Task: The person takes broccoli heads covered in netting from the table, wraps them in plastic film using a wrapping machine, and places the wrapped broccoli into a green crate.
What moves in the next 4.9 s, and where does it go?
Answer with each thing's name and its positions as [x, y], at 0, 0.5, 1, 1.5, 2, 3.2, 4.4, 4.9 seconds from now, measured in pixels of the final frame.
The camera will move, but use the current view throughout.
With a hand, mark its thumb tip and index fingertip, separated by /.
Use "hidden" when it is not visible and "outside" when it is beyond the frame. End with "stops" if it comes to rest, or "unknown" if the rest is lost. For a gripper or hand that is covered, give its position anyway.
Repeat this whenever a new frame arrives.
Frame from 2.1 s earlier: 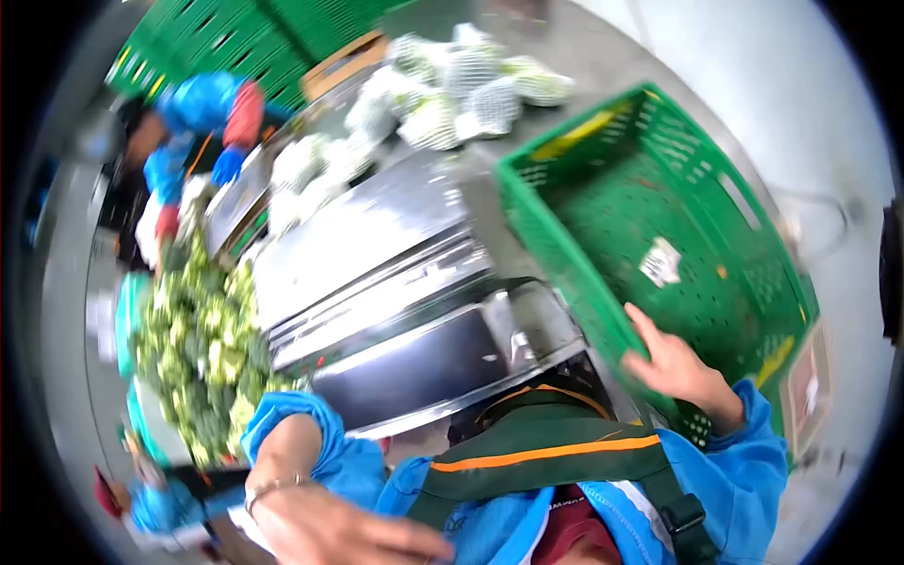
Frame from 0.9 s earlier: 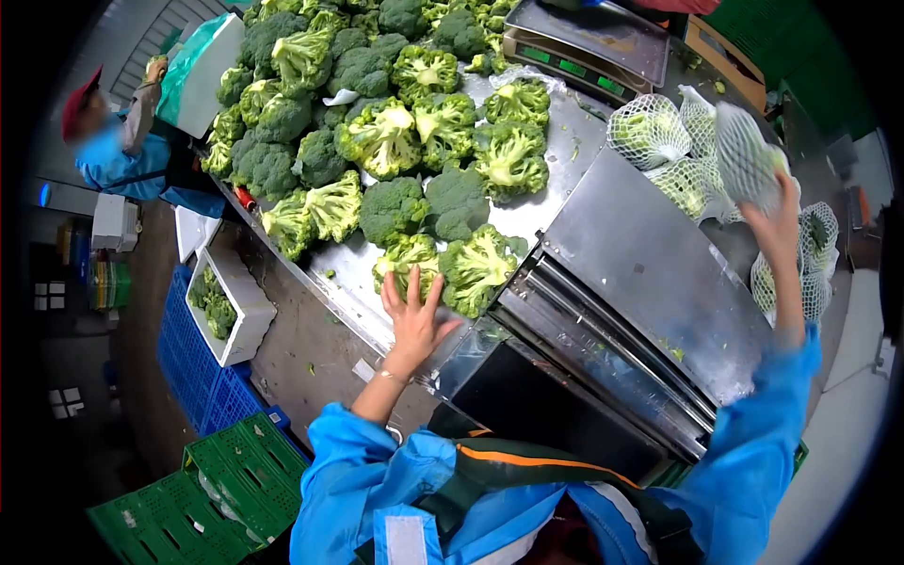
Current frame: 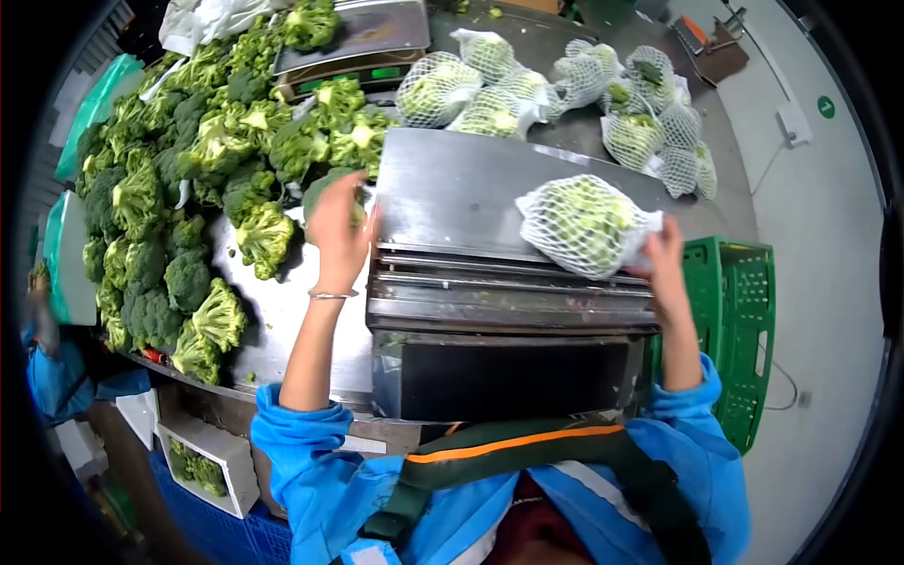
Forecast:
broccoli in white netting: [582, 226] [605, 236] [605, 236] [604, 222] [614, 367] [540, 432] [727, 274] [731, 276]
broccoli in white netting: [431, 95] [431, 95] [431, 95] [431, 95] [431, 95] hidden [451, 110] [592, 199]
left hand: [378, 219]/[349, 170] [512, 268]/[497, 243] [478, 357]/[467, 377] [512, 187]/[563, 162] [573, 402]/[588, 327] [511, 434]/[511, 430] [485, 93]/[468, 74] [593, 267]/[623, 251]
right hand: [649, 233]/[663, 212] [666, 212]/[661, 205] [669, 351]/[672, 358] [646, 212]/[648, 173] [643, 394]/[638, 348] [580, 418]/[568, 422] [734, 284]/[729, 290] [661, 240]/[663, 211]

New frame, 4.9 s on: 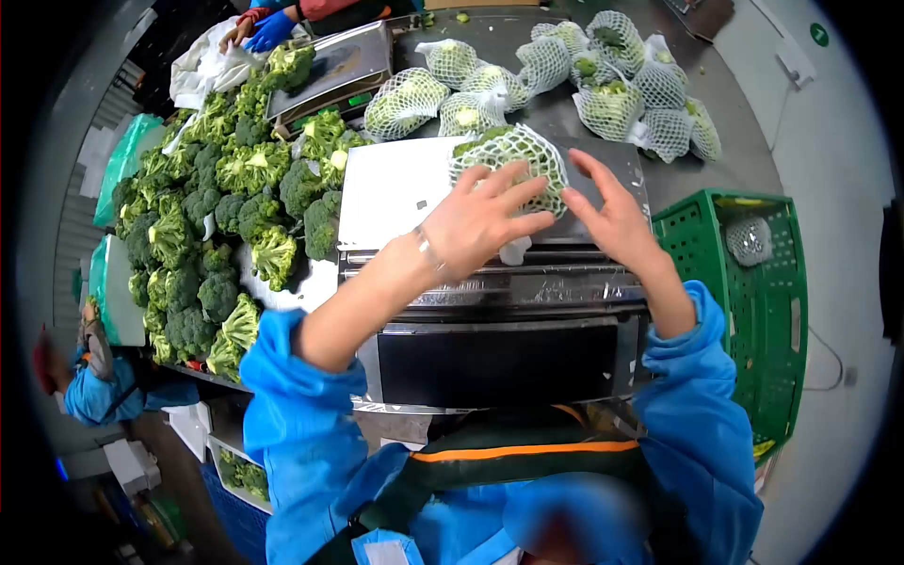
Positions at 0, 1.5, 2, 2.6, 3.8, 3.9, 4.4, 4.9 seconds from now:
broccoli in white netting: [511, 172] [531, 301] [524, 382] [542, 437] [724, 244] stops
broccoli in white netting: [470, 114] [470, 114] [470, 114] hidden [501, 124] [509, 120] [491, 210] [485, 203]
left hand: [501, 238]/[531, 216] [469, 328]/[488, 234] [437, 407]/[443, 395] [519, 426]/[521, 414] [500, 119]/[485, 98] [510, 104]/[493, 86] [492, 165]/[465, 138] [393, 275]/[394, 266]
right hand: [589, 198]/[591, 167] [570, 334]/[564, 266] [596, 407]/[583, 407] [585, 416]/[575, 425] [739, 248]/[727, 260] [742, 253]/[731, 264] [607, 246]/[618, 193] [619, 280]/[626, 270]

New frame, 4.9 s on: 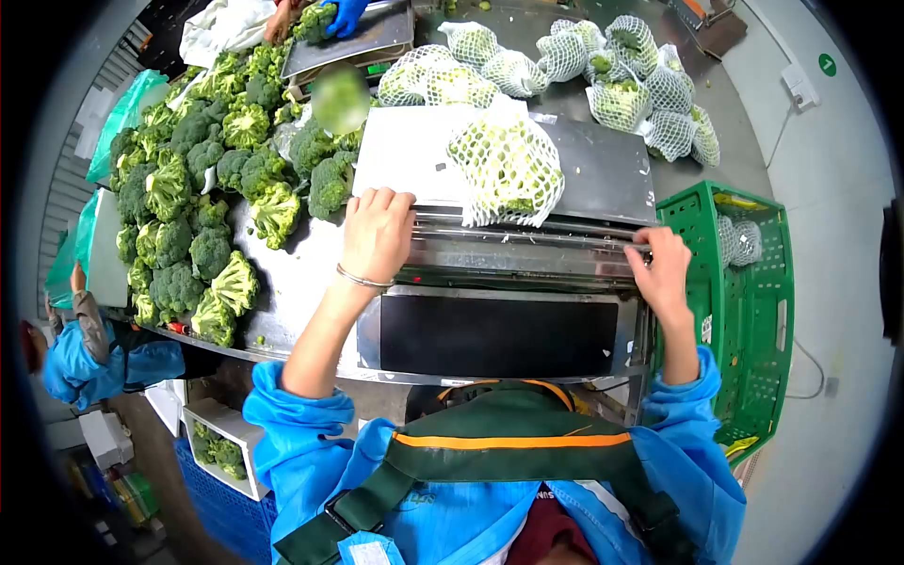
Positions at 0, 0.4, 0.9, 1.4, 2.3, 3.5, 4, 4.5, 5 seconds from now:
broccoli in white netting: [506, 167] [506, 167] [506, 167] [506, 167] [506, 167] [506, 167] [509, 164] [556, 355] [500, 364]
left hand: [414, 224]/[415, 215] [423, 229]/[425, 227] [400, 233]/[422, 222] [419, 235]/[415, 231] [429, 224]/[427, 216] [317, 257]/[328, 270] [464, 176]/[473, 104] [484, 385]/[500, 285] [428, 375]/[426, 360]
right hand: [628, 251]/[634, 242] [610, 240]/[606, 237] [617, 233]/[614, 230] [608, 243]/[604, 237] [613, 250]/[609, 237] [714, 295]/[714, 305] [545, 176]/[540, 113] [597, 383]/[580, 330] [590, 369]/[578, 368]

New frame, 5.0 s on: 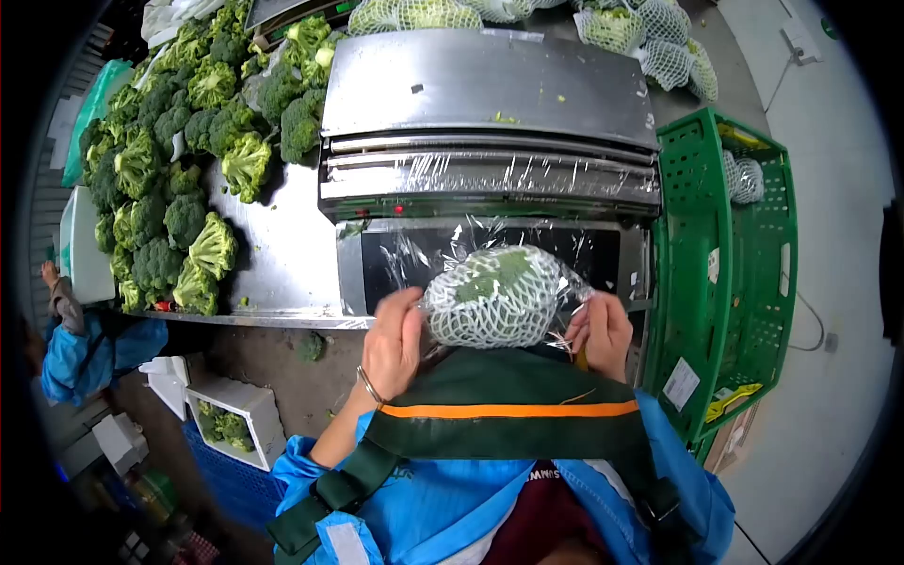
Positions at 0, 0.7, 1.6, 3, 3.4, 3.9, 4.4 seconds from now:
broccoli in white netting: [494, 297] [507, 339] [775, 253] hidden hidden hidden hidden
broccoli in white netting: [373, 17] [373, 17] [373, 17] [373, 17] [373, 17] [506, 88] [563, 193]
left hand: [414, 313]/[411, 297] [398, 326]/[408, 344] [624, 109]/[626, 62] [399, 147]/[366, 143] [329, 196]/[304, 230] [409, 82]/[425, 19] [492, 261]/[497, 120]
right hand: [595, 300]/[582, 299] [597, 323]/[590, 322] [785, 255]/[777, 231] [633, 172]/[649, 180] [675, 236]/[675, 250] [562, 83]/[547, 16] [610, 158]/[579, 158]

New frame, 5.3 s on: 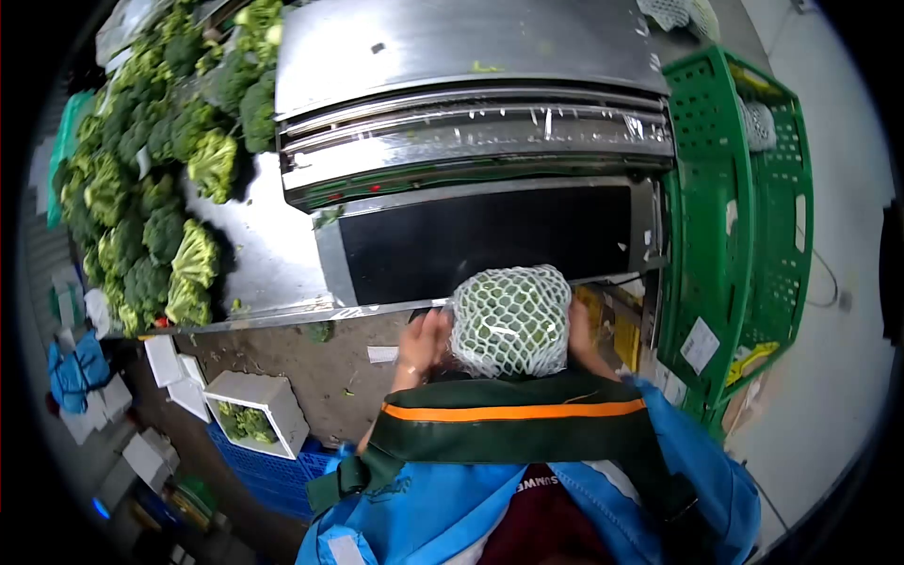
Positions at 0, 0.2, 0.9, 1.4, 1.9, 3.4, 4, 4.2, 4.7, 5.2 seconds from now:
broccoli in white netting: [510, 322] [528, 326] [780, 216] [752, 187] [763, 177] stops
broccoli in white netting: outside outside outside outside outside [475, 5] [511, 261] [497, 248] [512, 323] [817, 241]
left hand: [435, 316]/[444, 322] [495, 310]/[503, 304] outside outside outside [430, 69]/outside [431, 295]/[437, 289] [376, 236]/[392, 243] [484, 307]/[494, 296] [686, 107]/[707, 55]
right hand: [569, 301]/[560, 302] [610, 319]/[598, 308] [800, 237]/[784, 219] [773, 202]/[768, 219] [695, 53]/[686, 18] [533, 60]/[518, 2] [607, 278]/[583, 262] [643, 241]/[628, 262] [563, 333]/[536, 325] [804, 269]/[793, 236]

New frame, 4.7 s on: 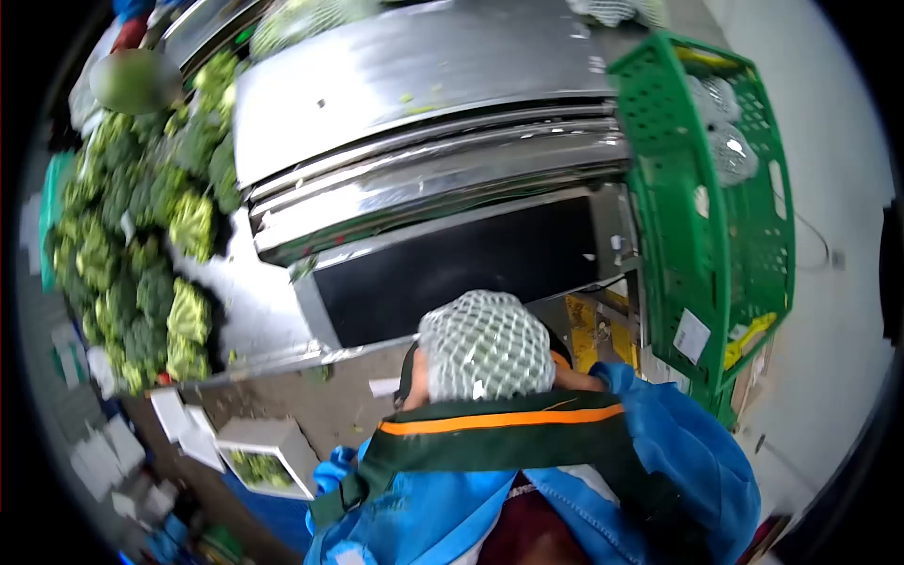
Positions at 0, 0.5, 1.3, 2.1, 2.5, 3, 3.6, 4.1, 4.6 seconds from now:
broccoli in white netting: [484, 349] [790, 212] [718, 161] stops
broccoli in white netting: [337, 6] [337, 6] outside [413, 31] [413, 31] [413, 31] [409, 22] [500, 267] [489, 276]
left hand: [459, 336]/[468, 323] [614, 112]/[630, 52] outside [304, 184]/[294, 169] [336, 191]/[347, 168] [311, 216]/[310, 212] [353, 75]/outside [419, 336]/[419, 206] [378, 293]/[395, 294]
right hand: [537, 351]/[512, 346] [785, 241]/[768, 210] [756, 191]/[750, 193] [592, 127]/[578, 110] [562, 133]/[548, 126] [609, 163]/[604, 159] [479, 62]/outside [582, 315]/[532, 214] [564, 298]/[538, 296]

